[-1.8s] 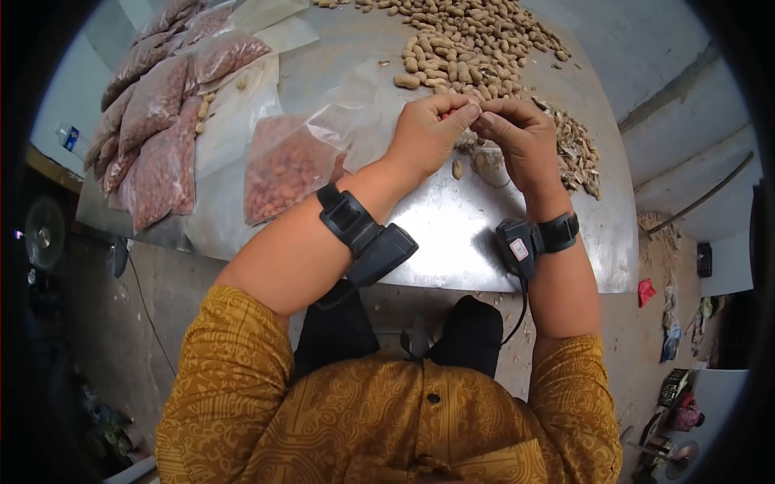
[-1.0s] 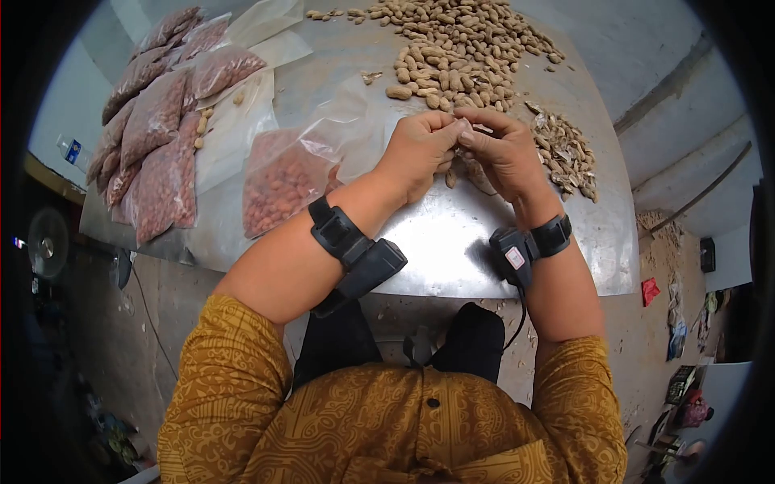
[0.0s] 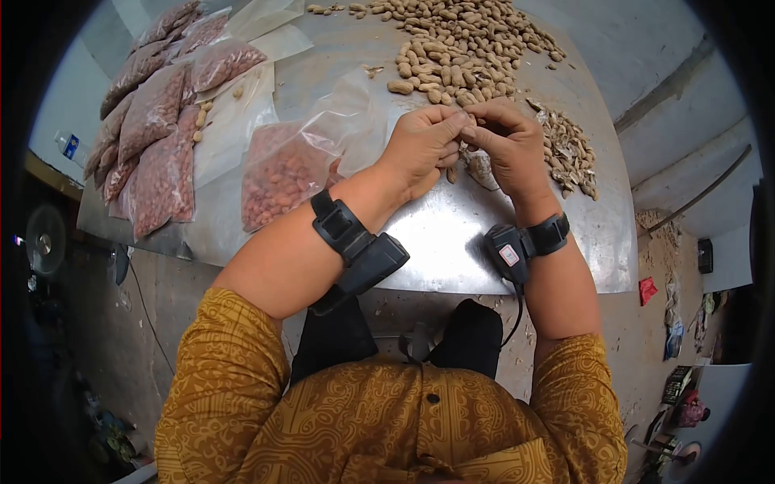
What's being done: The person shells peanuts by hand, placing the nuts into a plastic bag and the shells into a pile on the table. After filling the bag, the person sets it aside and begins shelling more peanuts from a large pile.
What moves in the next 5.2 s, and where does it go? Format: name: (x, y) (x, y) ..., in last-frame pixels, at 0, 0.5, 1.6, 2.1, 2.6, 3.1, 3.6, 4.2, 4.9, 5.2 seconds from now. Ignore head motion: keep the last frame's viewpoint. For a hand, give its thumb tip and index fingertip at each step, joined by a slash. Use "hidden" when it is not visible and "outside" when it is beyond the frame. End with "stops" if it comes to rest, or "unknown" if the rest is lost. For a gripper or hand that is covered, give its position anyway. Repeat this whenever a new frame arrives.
open plastic bag of red peanut kernels: (298, 167) (298, 167) (298, 167) (298, 167) (298, 167) (298, 167) (298, 167) (271, 159) (304, 162) (304, 162)
peanut pod: (467, 116) (474, 110) (463, 116) (462, 117) (455, 128) hidden hidden hidden hidden hidden
handful of red peanut kernels: hidden hidden hidden (440, 139) (445, 140) (447, 121) (424, 117) (394, 113) hidden hidden
left hand: (461, 113)/(466, 123) (455, 110)/(464, 115) (455, 106)/(459, 120) (439, 101)/(451, 122) (445, 107)/(459, 127) (440, 95)/(457, 114) (514, 167)/(504, 159) (354, 137)/(330, 132) (378, 137)/(355, 101) (534, 192)/(533, 177)
right hand: (468, 130)/(468, 110) (477, 121)/(474, 102) (475, 122)/(466, 107) (470, 125)/(469, 112) (470, 125)/(470, 117) (498, 101)/(477, 99) (496, 152)/(471, 136) (417, 75)/(382, 86) (454, 60)/(433, 63) (502, 94)/(497, 85)

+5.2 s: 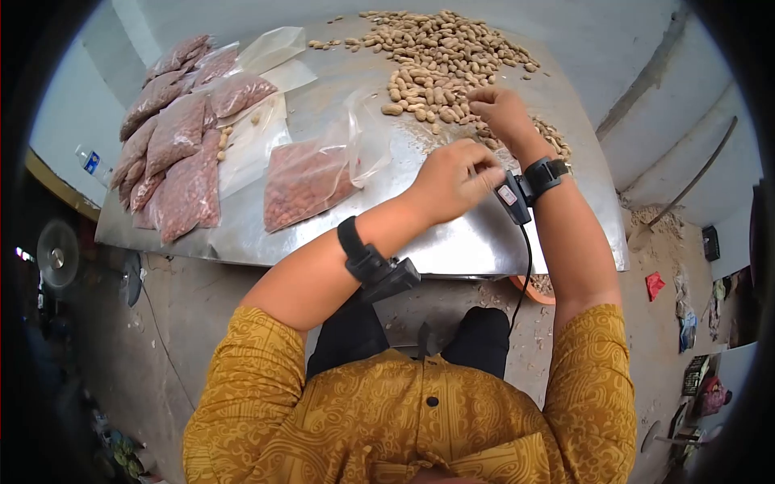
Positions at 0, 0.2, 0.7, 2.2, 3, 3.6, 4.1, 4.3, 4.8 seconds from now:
peanut pod: hidden hidden (435, 111) (452, 122) (450, 121) (445, 129) (446, 130) (452, 128) hidden
left hand: (496, 173)/(495, 163) (465, 133)/(463, 130) (427, 115)/(428, 105) (456, 127)/(454, 126) (444, 114)/(450, 127) (436, 125)/(447, 127) (437, 127)/(446, 130) (444, 131)/(448, 138) (420, 111)/(432, 112)
right hand: (472, 105)/(469, 98) (463, 114)/(459, 105) (444, 113)/(439, 108) (454, 127)/(447, 112) (455, 125)/(451, 116) (449, 139)/(444, 116) (450, 138)/(444, 114) (456, 131)/(453, 112) (507, 119)/(511, 109)

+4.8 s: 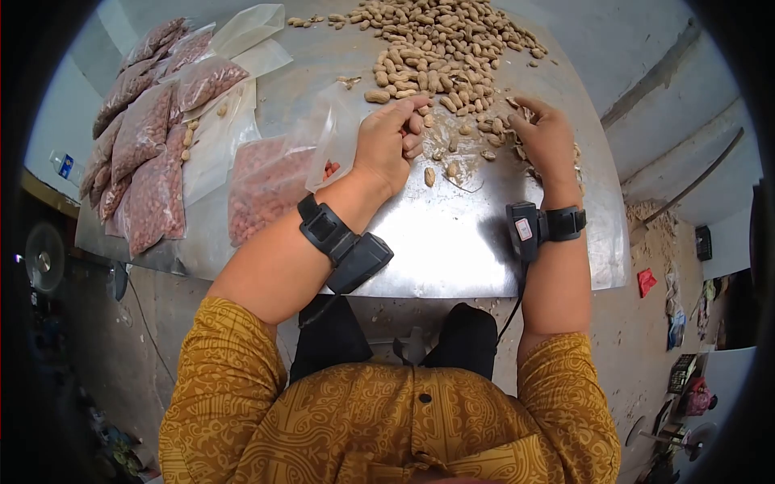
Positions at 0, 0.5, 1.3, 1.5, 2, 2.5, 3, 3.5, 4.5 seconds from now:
peanut shell scraps: (487, 131) (468, 137) (469, 150) (510, 140) (519, 156) (548, 161) hidden hidden hidden
batch of unshelled peanuts: (432, 77) (432, 77) (432, 77) (432, 77) (432, 77) (432, 77) (430, 77) (416, 89) (406, 89)
left hand: (410, 103)/(425, 103) (421, 115)/(444, 135) (387, 93)/(418, 108) (391, 93)/(420, 108) (392, 93)/(420, 108) (396, 95)/(422, 109) (390, 92)/(422, 107) (380, 93)/(411, 105) (349, 87)/(382, 105)
right hand: (516, 115)/(520, 104) (476, 134)/(469, 126) (461, 154)/(455, 145) (503, 141)/(499, 133) (516, 163)/(511, 151) (549, 171)/(545, 161) (493, 105)/(479, 77) (481, 97)/(461, 72) (405, 76)/(395, 62)

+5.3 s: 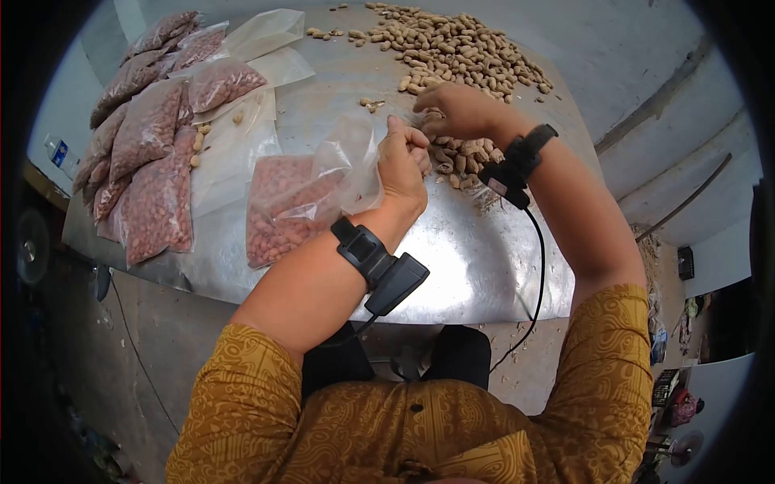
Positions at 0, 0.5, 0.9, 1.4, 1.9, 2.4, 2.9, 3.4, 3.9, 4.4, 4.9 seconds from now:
left hand: (387, 116)/(418, 141) (370, 115)/(402, 135) (374, 115)/(405, 137) (375, 114)/(405, 135) (370, 104)/(401, 127) (381, 99)/(408, 123) (377, 98)/(405, 122) (385, 98)/(405, 121) (389, 101)/(412, 127) (396, 100)/(418, 125) (389, 101)/(413, 125)
right hand: (432, 128)/(422, 107) (385, 118)/(372, 112) (421, 127)/(414, 119) (551, 155)/(548, 147) (549, 146)/(539, 125) (494, 141)/(466, 109) (450, 90)/(425, 68) (438, 117)/(408, 99) (507, 96)/(486, 75) (484, 121)/(459, 103) (439, 76)/(407, 57)

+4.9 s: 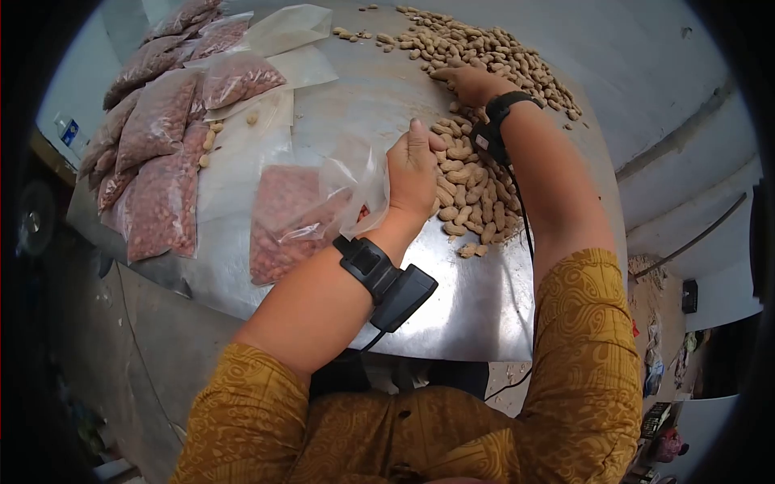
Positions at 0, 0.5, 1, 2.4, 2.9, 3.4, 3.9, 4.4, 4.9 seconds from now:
batch of unshelled peanuts: (472, 184) (477, 190) (480, 183) (484, 197) (480, 196) (483, 198) (490, 196) stops
left hand: (416, 122)/(439, 149) (417, 124)/(439, 150) (419, 124)/(439, 150) (432, 125)/(448, 152) stops
right hand: (468, 94)/(436, 70) (481, 142)/(450, 118) (503, 95)/(471, 73) (535, 181)/(520, 158) (524, 149)/(508, 129) (545, 166)/(527, 138) (563, 202)/(545, 180) (559, 219)/(548, 207) (544, 196)/(535, 178)

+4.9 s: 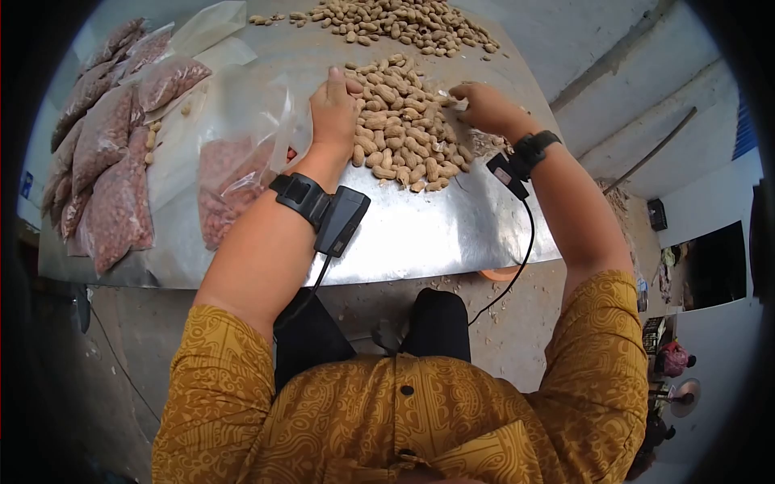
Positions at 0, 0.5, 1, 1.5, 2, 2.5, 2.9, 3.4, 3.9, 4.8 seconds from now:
peanut pod: hidden hidden hidden hidden (459, 158) (451, 103) (442, 114) (435, 113) (429, 119) (432, 113)
left hand: (335, 68)/(358, 89) (333, 68)/(358, 91) (330, 67)/(355, 87) (416, 98)/(416, 124) (420, 104)/(431, 133) (427, 111)/(427, 108) (443, 119)/(442, 108) (430, 122)/(428, 110) (431, 122)/(430, 118) (423, 116)/(429, 113)
right hand: (464, 113)/(452, 99) (480, 126)/(472, 117) (525, 114)/(524, 111) (486, 150)/(481, 137) (469, 157)/(463, 150) (458, 111)/(454, 96) (449, 119)/(440, 111) (442, 122)/(436, 111) (438, 127)/(433, 120) (447, 110)/(437, 113)

